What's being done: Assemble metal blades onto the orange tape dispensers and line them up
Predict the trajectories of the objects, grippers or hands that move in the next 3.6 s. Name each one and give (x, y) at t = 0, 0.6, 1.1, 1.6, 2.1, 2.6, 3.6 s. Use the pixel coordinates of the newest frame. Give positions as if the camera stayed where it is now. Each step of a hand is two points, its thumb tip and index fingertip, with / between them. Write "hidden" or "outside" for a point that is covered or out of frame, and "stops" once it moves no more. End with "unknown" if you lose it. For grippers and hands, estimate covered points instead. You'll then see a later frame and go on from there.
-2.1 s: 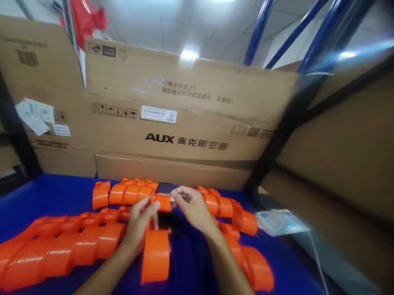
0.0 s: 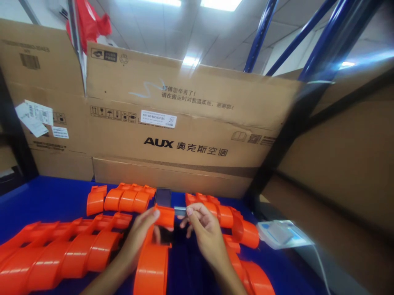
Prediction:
orange tape dispenser: (153, 254) (161, 257) (162, 256) (158, 256) (145, 244) (147, 245) (149, 249)
silver metal blade: (181, 211) (175, 211) (173, 211) (165, 207) (156, 198) (157, 198) (159, 200)
left hand: (159, 209)/(165, 223) (167, 215)/(172, 217) (168, 217)/(173, 217) (165, 212)/(170, 210) (154, 203)/(155, 215) unknown
right hand: (187, 206)/(187, 209) (183, 211)/(183, 213) (182, 212)/(183, 221) (175, 221)/(166, 222) (173, 221)/(170, 211) (170, 230)/(167, 226) (173, 228)/(170, 229)

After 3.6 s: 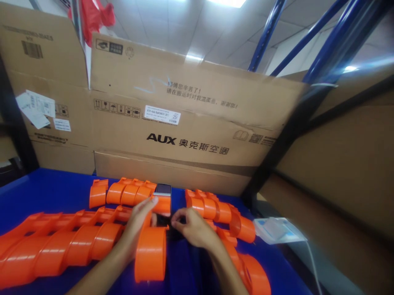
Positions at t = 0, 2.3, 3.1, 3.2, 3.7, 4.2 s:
orange tape dispenser: (152, 240) hidden (147, 230) (148, 231) (149, 234) (159, 242)
silver metal blade: (162, 194) hidden (151, 186) (152, 185) (156, 189) (163, 196)
black plastic roller: hidden hidden (151, 191) (152, 191) (155, 193) (163, 202)
right hand: (173, 222)/(170, 223) (158, 265)/(155, 239) (161, 244)/(154, 236) (161, 244)/(155, 240) (167, 236)/(167, 238) (190, 201)/(189, 199)

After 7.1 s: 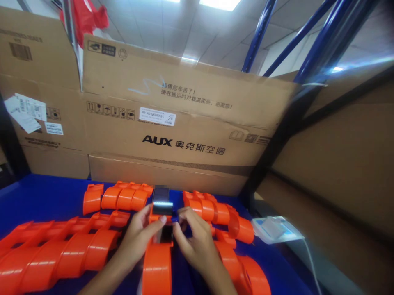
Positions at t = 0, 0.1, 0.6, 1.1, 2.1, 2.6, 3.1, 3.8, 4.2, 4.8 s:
orange tape dispenser: (158, 254) (157, 254) (159, 254) (158, 257) (155, 266) (154, 265) (145, 246) (153, 258) (157, 243) (167, 224)
small blue plastic piece: (175, 219) (175, 219) (174, 218) (173, 220) (168, 220) (167, 219) (143, 198) (152, 205) (150, 200) hidden
blue plastic cover plate: hidden hidden hidden hidden hidden hidden hidden (178, 213) (170, 207) (176, 200)
left hand: (167, 215)/(167, 210) (167, 214)/(167, 210) (167, 215)/(166, 210) (168, 217)/(169, 212) (173, 226)/(175, 211) (171, 224)/(173, 210) (144, 195)/(159, 196) (153, 204)/(168, 197) (153, 201)/(161, 195) (157, 207)/(153, 191)
right hand: (178, 221)/(178, 225) (178, 221)/(178, 225) (176, 220)/(178, 229) (174, 224)/(178, 232) (173, 220)/(175, 211) (173, 219)/(175, 213) (180, 237)/(181, 228) (186, 202)/(182, 199) (176, 196)/(170, 201) (178, 207)/(177, 192)

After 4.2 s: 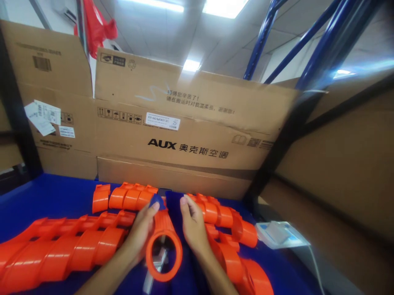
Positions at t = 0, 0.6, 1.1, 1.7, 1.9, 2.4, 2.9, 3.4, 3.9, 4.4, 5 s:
orange tape dispenser: (163, 243) (173, 224) (177, 227) (163, 216) (160, 217) (161, 216) (168, 235) (171, 206) (187, 198) (181, 202) (183, 206)
black plastic roller: hidden hidden hidden hidden hidden hidden (149, 202) (155, 179) (190, 185) hidden hidden
blue plastic cover plate: (175, 208) (180, 202) (175, 208) (176, 219) (175, 220) (175, 220) (166, 208) (163, 193) hidden hidden hidden
left hand: (159, 202)/(167, 197) (163, 208)/(159, 193) (166, 211)/(161, 193) (167, 217)/(163, 196) (167, 215)/(160, 200) (162, 213)/(158, 198) (161, 209)/(159, 208) (143, 193)/(156, 195) (146, 196)/(158, 199) (150, 199)/(162, 203) (150, 198)/(161, 205)
right hand: (181, 197)/(175, 202) (183, 208)/(182, 194) (178, 214)/(178, 198) (172, 232)/(178, 200) (169, 232)/(173, 203) (170, 231)/(175, 201) (182, 215)/(175, 207) (177, 217)/(180, 212) (188, 198)/(187, 206) (186, 200)/(183, 208) (189, 204)/(187, 196)

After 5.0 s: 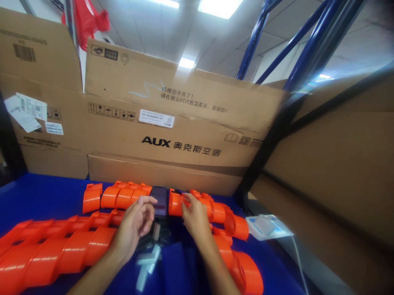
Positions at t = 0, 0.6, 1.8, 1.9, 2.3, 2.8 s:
orange tape dispenser: hidden (213, 248) (168, 213) (155, 225) (140, 223) (141, 224)
left hand: (144, 195)/(155, 202) (163, 209)/(165, 212) (154, 201)/(159, 198) (150, 200)/(155, 202) (142, 195)/(150, 208) (143, 194)/(152, 210)
right hand: (183, 200)/(181, 192) (202, 224)/(198, 202) (176, 236)/(163, 199) (162, 252)/(149, 210) (165, 222)/(161, 218) (159, 235)/(157, 232)

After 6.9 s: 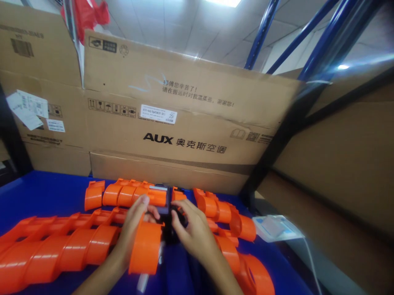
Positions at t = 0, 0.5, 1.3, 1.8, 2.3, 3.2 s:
orange tape dispenser: (147, 236) (159, 252) (160, 253) (155, 251) (154, 249) (159, 248)
silver metal blade: (158, 188) (161, 194) (165, 204) (163, 200) stops
black plastic roller: (179, 214) (172, 202) (167, 207) (163, 205) stops
small blue plastic piece: hidden hidden hidden (190, 219) (190, 205) (183, 205)
left hand: (150, 198)/(156, 211) (163, 209)/(165, 207) (168, 216)/(168, 208) (165, 211)/(163, 212) (164, 210)/(162, 211) (163, 209)/(163, 208)
right hand: (175, 212)/(170, 206) (180, 211)/(175, 202) (178, 211)/(171, 201) (188, 222)/(189, 218) (191, 210)/(188, 207) (181, 205)/(185, 201)

